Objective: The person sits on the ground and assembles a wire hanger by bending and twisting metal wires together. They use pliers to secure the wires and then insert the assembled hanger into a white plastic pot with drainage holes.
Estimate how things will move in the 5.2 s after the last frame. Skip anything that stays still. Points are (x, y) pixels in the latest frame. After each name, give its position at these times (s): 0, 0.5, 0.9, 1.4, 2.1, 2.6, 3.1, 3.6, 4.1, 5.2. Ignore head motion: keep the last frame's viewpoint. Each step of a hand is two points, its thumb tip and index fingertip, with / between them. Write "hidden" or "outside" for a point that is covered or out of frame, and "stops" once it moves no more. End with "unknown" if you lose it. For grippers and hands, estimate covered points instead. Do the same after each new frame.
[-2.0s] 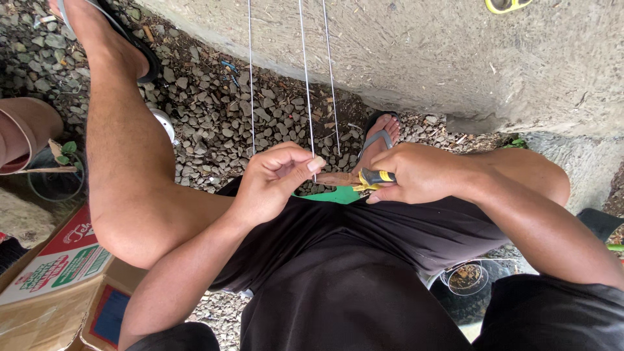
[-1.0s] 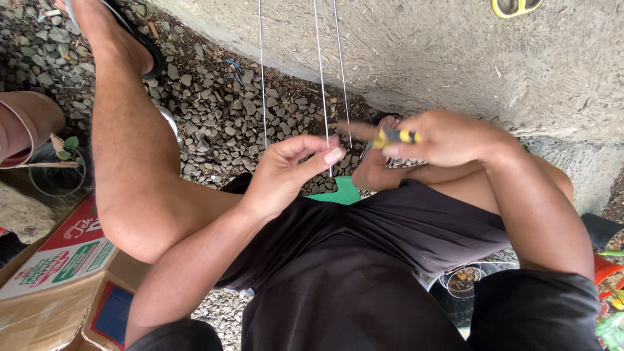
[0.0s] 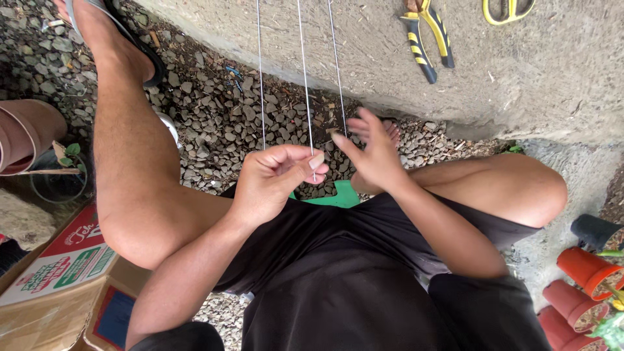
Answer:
three-strand wire hanger: (306, 86) (293, 85) (272, 74) (301, 58) (309, 76) (299, 75) (306, 82) (312, 92) stops
yellow and black pliers: (426, 29) (426, 29) (426, 29) (426, 29) (420, 20) (419, 39) (434, 120) (377, 173) stops
left hand: (312, 160)/(320, 154) (299, 159)/(308, 156) (281, 133)/(286, 125) (286, 122)/(285, 102) (318, 148)/(327, 117) (311, 146)/(320, 115) (318, 150)/(333, 138) (323, 158)/(340, 155) (321, 159)/(337, 162) (322, 161)/(335, 164)
right hand: (335, 137)/(359, 106) (301, 114)/(273, 116) (360, 104)/(366, 113) (307, 133)/(314, 135) (410, 50)/(425, 37) (409, 41)/(424, 57) (427, 154)/(410, 145) (393, 193)/(365, 172) (386, 194)/(373, 181) (391, 195)/(382, 179)

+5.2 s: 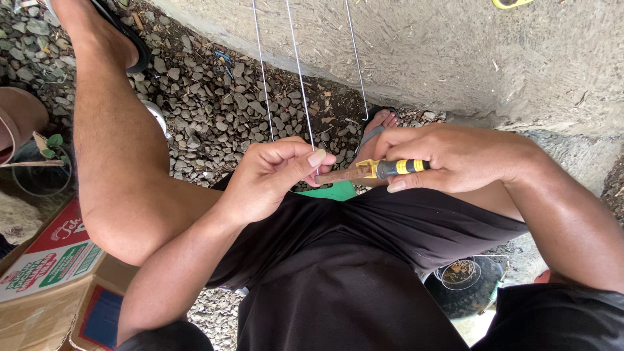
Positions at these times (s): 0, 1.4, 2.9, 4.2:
three-strand wire hanger: (302, 86) (301, 87) (303, 86) (287, 88)
yellow and black pliers: (373, 171) (366, 175) (361, 176) (352, 178)
left hand: (315, 157)/(330, 160) (312, 162)/(326, 167) (317, 166)/(325, 167) (300, 162)/(311, 161)
right hand: (388, 193)/(379, 175) (378, 194)/(363, 180) (376, 166)/(375, 145) (369, 185)/(385, 202)

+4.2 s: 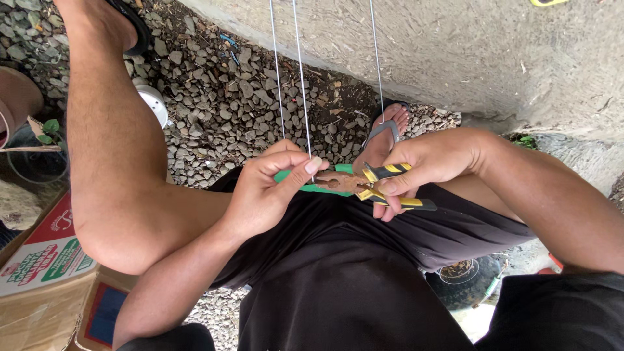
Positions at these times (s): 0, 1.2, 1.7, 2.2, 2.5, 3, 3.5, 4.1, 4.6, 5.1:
three-strand wire hanger: (302, 86) (307, 81) (305, 79) (298, 80) (297, 73) (310, 42) outside outside outside outside
yellow and black pliers: (367, 184) (369, 185) (362, 177) (363, 170) (425, 77) outside outside stops
left hand: (313, 166)/(324, 165) (319, 171)/(327, 173) (318, 170)/(327, 169) (313, 154)/(323, 153) (301, 143)/(320, 141) (329, 155)/(335, 128) (340, 142)/(341, 119) outside unknown
right hand: (383, 192)/(398, 209) (383, 210)/(408, 205) (373, 198)/(377, 185) (378, 191)/(383, 181) (423, 102)/(426, 94) (450, 17)/outside (332, 111)/(321, 106) (356, 85)/(342, 89) (351, 72)/(340, 80) (369, 66)/(359, 73)

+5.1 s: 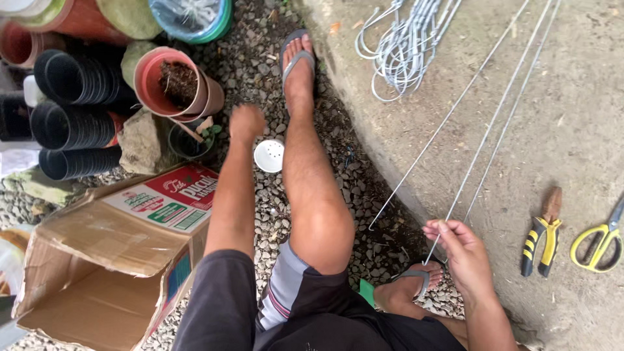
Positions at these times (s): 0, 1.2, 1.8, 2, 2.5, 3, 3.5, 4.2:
three-strand wire hanger: (492, 122) (480, 138) (499, 159) (496, 193) (484, 219) (465, 229) (460, 228) (433, 217)
white plastic pot with drainage holes: (270, 155) (250, 141) (339, 100) (389, 179) (391, 254) (391, 281) (393, 286) (371, 278)
left hand: (265, 107)/(256, 117) (238, 143)/(230, 132) (350, 172)/(339, 156) (381, 244)/(383, 234) (404, 276)/(409, 271) (413, 294)/(422, 289) (411, 295)/(422, 292) (403, 285)/(393, 278)
right hand: (443, 227)/(433, 226) (434, 224)/(425, 221) (456, 235)/(445, 228) (466, 246)/(455, 236) (455, 269)/(453, 261) (441, 277)/(441, 269) (437, 273)/(437, 267) (433, 281)/(444, 267)

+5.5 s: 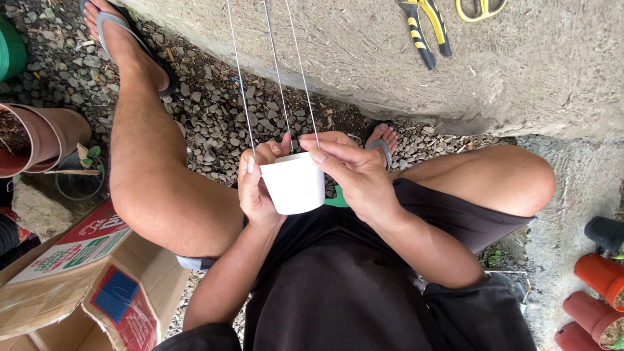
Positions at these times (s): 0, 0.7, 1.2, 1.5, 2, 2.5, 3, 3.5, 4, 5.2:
three-strand wire hanger: (278, 76) (277, 76) (278, 75) (279, 75) (269, 75) (262, 76) (280, 82) (290, 89) (293, 93) (297, 94)
white plastic pot with drainage holes: (294, 183) (295, 180) (306, 180) (306, 182) (297, 195) (299, 195) (301, 195) (302, 195) (305, 189) (311, 189)
left hand: (252, 162)/(261, 173) (254, 157)/(263, 167) (268, 157)/(279, 163) (274, 157)/(288, 144) (289, 171)/(290, 157) (278, 175)/(283, 161) (256, 172)/(306, 155) (254, 175)/(313, 159) (255, 172)/(315, 154) (260, 170)/(317, 151)
right hand: (315, 157)/(304, 144) (318, 155)/(306, 138) (316, 157)/(315, 155) (308, 162)/(310, 157) (301, 179)/(297, 168) (306, 141)/(300, 136) (341, 154)/(334, 156) (318, 167)/(312, 162) (322, 162)/(312, 150) (332, 163)/(320, 158)

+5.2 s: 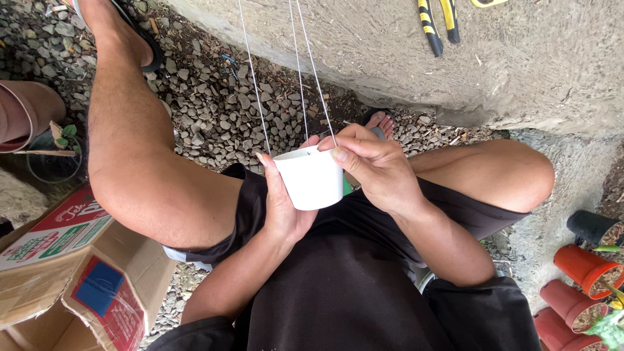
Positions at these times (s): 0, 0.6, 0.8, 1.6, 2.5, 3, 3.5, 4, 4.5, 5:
three-strand wire hanger: (299, 76) (300, 75) (301, 74) (333, 42) outside outside outside outside outside outside
yellow and black pliers: (438, 20) (438, 20) (438, 20) (438, 20) (438, 20) (438, 20) (438, 20) (438, 20) outside (441, 20)
white plastic pot with drainage holes: (310, 178) (315, 181) (317, 181) (320, 175) (318, 88) (293, 95) (290, 105) (276, 88) (294, 100) (262, 77)
left hand: (257, 157)/(316, 139) (264, 159)/(318, 140) (267, 160)/(320, 141) (271, 166)/(326, 132) (229, 64)/(309, 28) (214, 85)/(291, 45) (206, 101)/(278, 50) (190, 91)/(259, 48) (198, 105)/(271, 42) (174, 88)/(239, 37)
right hand: (336, 153)/(322, 147) (339, 155)/(325, 151) (339, 155)/(327, 150) (346, 185)/(344, 173) (366, 175)/(363, 147) (348, 181)/(329, 122) (336, 177)/(339, 147) outside (408, 4)/outside (411, 35)/(404, 65)

